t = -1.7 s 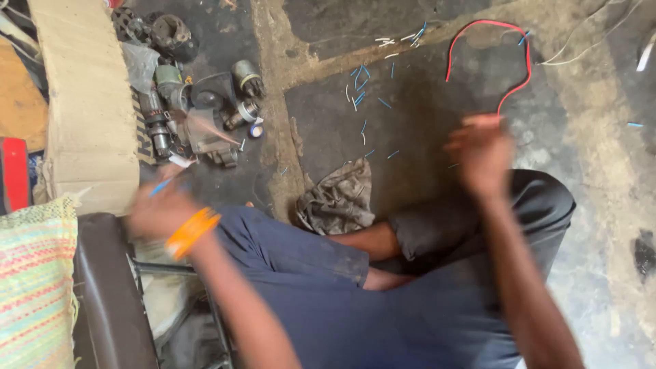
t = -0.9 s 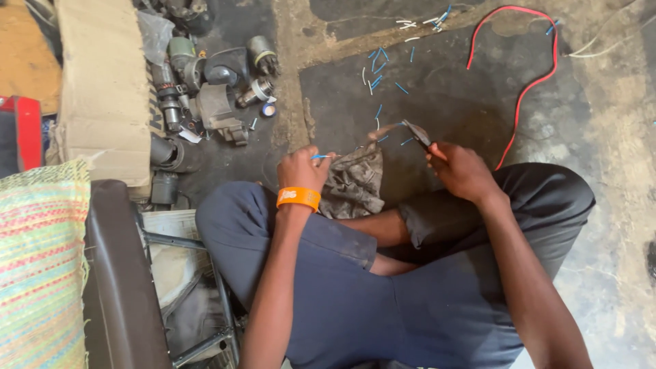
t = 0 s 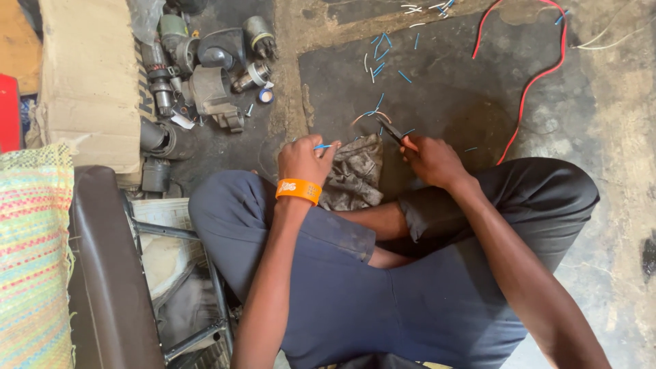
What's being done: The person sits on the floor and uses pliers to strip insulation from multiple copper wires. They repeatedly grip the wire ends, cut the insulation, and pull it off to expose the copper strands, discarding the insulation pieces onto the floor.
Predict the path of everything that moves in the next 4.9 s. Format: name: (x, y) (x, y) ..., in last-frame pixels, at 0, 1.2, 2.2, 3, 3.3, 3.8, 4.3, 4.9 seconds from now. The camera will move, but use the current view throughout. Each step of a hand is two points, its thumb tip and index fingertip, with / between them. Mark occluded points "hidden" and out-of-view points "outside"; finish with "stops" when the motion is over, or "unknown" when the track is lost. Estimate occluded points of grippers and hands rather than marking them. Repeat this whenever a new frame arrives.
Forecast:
red-handled pliers: (403, 140) (425, 112) (431, 144) (421, 136) (418, 131) stops
blue insulated copper wire: (348, 129) (398, 143) (380, 156) (380, 160) (388, 161) (390, 167) (390, 169) (393, 176)
left hand: (337, 143)/(318, 154) (395, 179)/(384, 188) (364, 182)/(346, 201) (374, 186)/(356, 204) (388, 196)/(382, 210) (393, 202)/(384, 217) (392, 207)/(386, 218) (401, 221)/(390, 235)
right hand: (401, 146)/(407, 151) (420, 118)/(424, 125) (443, 162)/(438, 156) (416, 140)/(431, 145) (410, 133)/(423, 138) (411, 133)/(423, 139) (411, 132)/(426, 135) (411, 131)/(427, 134)

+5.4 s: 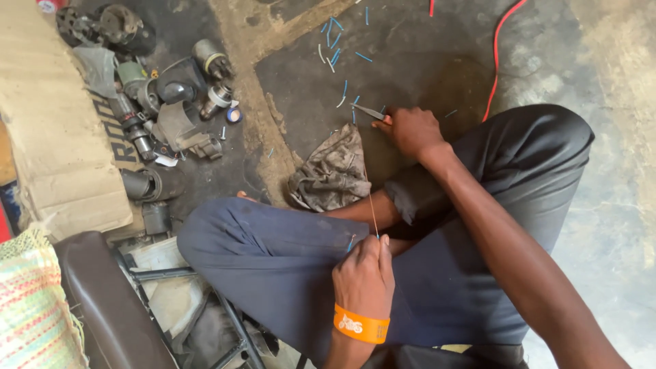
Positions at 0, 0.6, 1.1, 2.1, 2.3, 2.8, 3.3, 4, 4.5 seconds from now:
red-handled pliers: (384, 119) (387, 109) (380, 135) (362, 146) (361, 160) (361, 145) (361, 149) (408, 96) (394, 115)
blue insulated copper wire: (371, 205) (374, 196) (282, 114) (313, 106) (319, 117) (320, 119) (327, 118) (407, 50) (374, 60)
dirty grey rag: (331, 172) (331, 172) (331, 172) (331, 172) (331, 172) (331, 172) (331, 172) (333, 181) (350, 186)
left hand: (385, 239)/(377, 255) (374, 243)/(365, 258) (303, 118)/(307, 111) (327, 132)/(329, 116) (336, 133)/(331, 122) (328, 134)/(331, 122) (337, 142)/(339, 122) (351, 205)/(347, 178) (354, 197)/(349, 194)
right hand: (374, 124)/(390, 123) (382, 120)/(390, 127) (380, 123)/(374, 136) (362, 150)/(362, 147) (357, 157)/(358, 165) (376, 166)/(354, 153) (374, 160)/(352, 154) (405, 101)/(399, 93) (393, 110)/(389, 123)

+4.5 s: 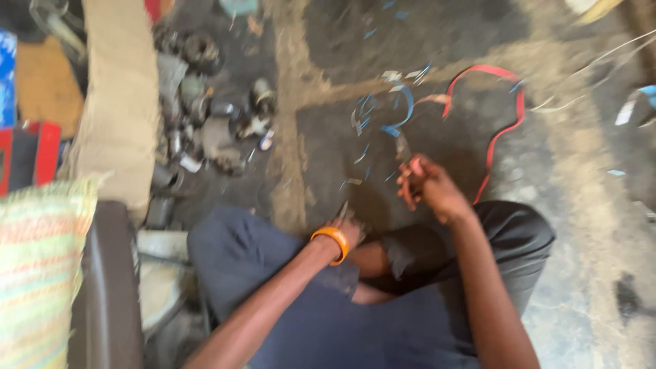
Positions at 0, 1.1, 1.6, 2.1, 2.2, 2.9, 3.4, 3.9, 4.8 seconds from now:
red-handled pliers: (408, 166) (391, 174) (372, 185) (369, 180) (369, 181) (365, 167) (369, 172) (367, 171) (369, 178)
blue insulated copper wire: (402, 121) (377, 134) (346, 161) (356, 158) (356, 160) (370, 162) (371, 162) (370, 163) (361, 171)
left hand: (354, 233)/(349, 230) (289, 272)/(230, 256) (348, 170)/(341, 141) (356, 169)/(359, 169) (357, 170)/(360, 171) (358, 169)/(364, 169) (360, 170)/(363, 172) (359, 170)/(362, 173) (359, 173)/(356, 172)
right hand: (409, 162)/(402, 172) (390, 173)/(384, 176) (372, 191)/(369, 199) (369, 190)/(362, 183) (369, 191)/(362, 183) (374, 183)/(368, 159) (372, 188)/(367, 168) (369, 186)/(369, 165) (373, 194)/(367, 175)

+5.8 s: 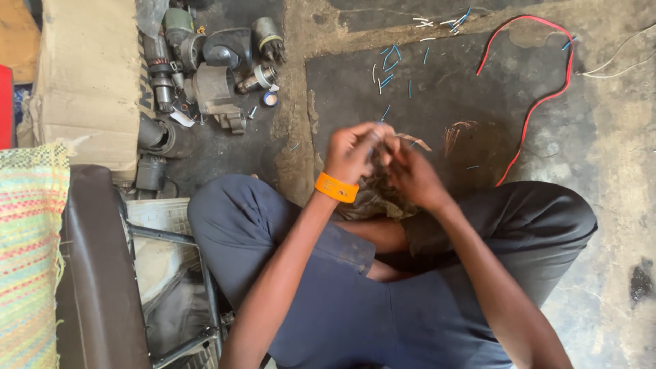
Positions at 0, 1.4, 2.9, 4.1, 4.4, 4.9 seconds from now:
red-handled pliers: (385, 152) (399, 144) (422, 119) (460, 128) (442, 129) (446, 133)
blue insulated copper wire: (395, 136) (398, 123) (354, 114) (395, 279) (344, 259) (397, 148)
left hand: (379, 134)/(389, 138) (392, 144)/(383, 142) (315, 114)/(310, 122) (381, 290)/(374, 296) (373, 269)/(354, 280) (382, 153)/(356, 173)
right hand: (388, 161)/(383, 141) (396, 154)/(393, 138) (416, 133)/(411, 130) (482, 115)/(455, 113) (439, 132)/(429, 134) (443, 138)/(433, 138)

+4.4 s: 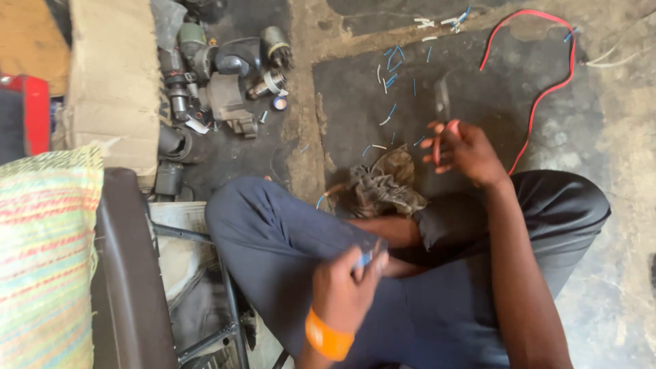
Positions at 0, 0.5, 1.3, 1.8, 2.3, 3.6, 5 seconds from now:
red-handled pliers: (446, 125) (450, 129) (446, 165) (426, 169) (425, 164) (448, 132) (419, 150)
blue insulated copper wire: (354, 251) (403, 140) (387, 132) (384, 122) (379, 130) (431, 184) (371, 124)
left hand: (382, 260)/(364, 271) (389, 144)/(364, 165) (359, 139)/(344, 158) (364, 137)/(346, 159) (372, 139)/(353, 161) (435, 214)/(427, 218) (373, 132)/(380, 126)
right hand: (443, 129)/(434, 131) (448, 134)/(438, 135) (448, 157)/(443, 165) (427, 157)/(425, 171) (429, 152)/(423, 165) (447, 125)/(443, 130) (422, 154)/(415, 154)

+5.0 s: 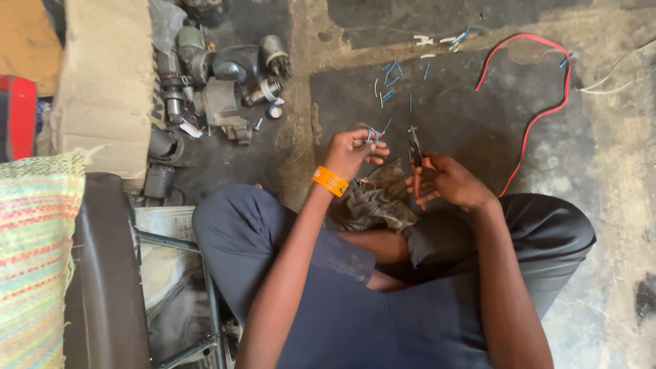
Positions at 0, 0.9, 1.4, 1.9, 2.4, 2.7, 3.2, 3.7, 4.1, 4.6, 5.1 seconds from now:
red-handled pliers: (418, 164) (406, 171) (400, 160) (421, 142) (397, 155) (395, 145) (398, 149) (395, 153) (394, 159) (392, 159) (397, 149)
blue insulated copper wire: (371, 135) (375, 142) (374, 142) (375, 130) (383, 140) (384, 139) (390, 140) (380, 147) (370, 149) (370, 148) (378, 131)
left hand: (372, 144)/(380, 138) (371, 147)/(377, 133) (371, 137)/(374, 130) (371, 146)/(347, 123) (380, 137)/(382, 133) (381, 140)/(380, 139) (384, 140)/(384, 143) (384, 146)/(380, 147) (380, 150)/(376, 150) (378, 149)/(373, 150) (390, 142)/(386, 138)
right hand: (421, 168)/(414, 167) (408, 177)/(398, 170) (397, 170)/(402, 172) (416, 153)/(415, 156) (391, 166)/(392, 156) (396, 164)/(395, 157) (396, 161)/(396, 149) (392, 171)/(395, 161) (394, 176)/(395, 165) (392, 173)/(394, 162) (399, 176)/(390, 159)

